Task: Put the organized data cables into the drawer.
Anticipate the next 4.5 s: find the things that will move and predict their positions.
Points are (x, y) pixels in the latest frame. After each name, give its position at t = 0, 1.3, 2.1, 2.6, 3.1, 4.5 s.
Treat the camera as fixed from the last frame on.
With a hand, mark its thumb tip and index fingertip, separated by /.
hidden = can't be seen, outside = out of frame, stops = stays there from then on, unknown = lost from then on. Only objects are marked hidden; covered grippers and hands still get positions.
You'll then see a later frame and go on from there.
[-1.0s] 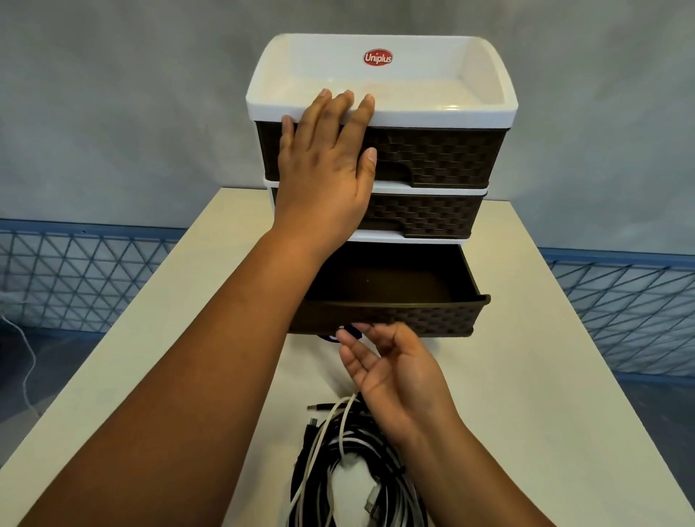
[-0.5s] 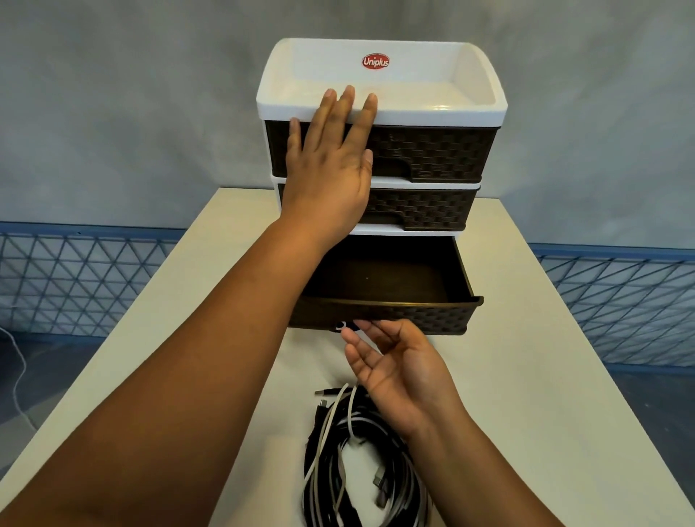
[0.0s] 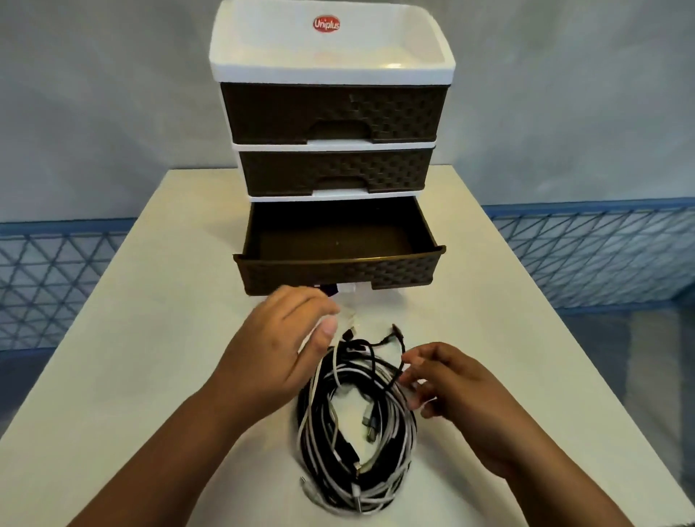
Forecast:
coiled bundle of black and white data cables: (356, 424) (359, 405) (363, 236) (349, 233) (337, 235) (328, 234)
left hand: (333, 314)/(341, 305) (340, 360)/(337, 321) (334, 222)/(336, 232) (320, 223)/(322, 238) (315, 216)/(308, 234) (288, 215)/(284, 213)
right hand: (412, 363)/(401, 366) (395, 451)/(400, 457) (415, 198)/(412, 226) (386, 204)/(386, 216) (373, 212)/(379, 220) (363, 204)/(359, 207)

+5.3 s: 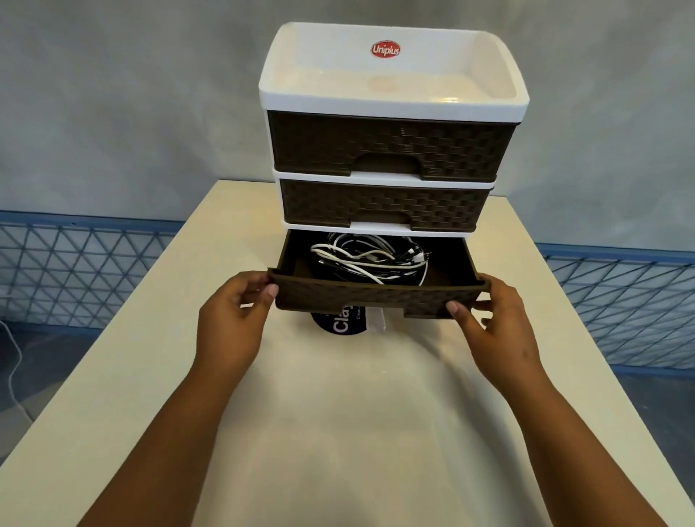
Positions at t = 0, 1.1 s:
brown woven-pattern plastic drawer: (377, 287) (379, 249)
left hand: (273, 286)/(271, 275) (289, 239)/(286, 237)
right hand: (451, 301)/(472, 274) (442, 250)/(462, 232)

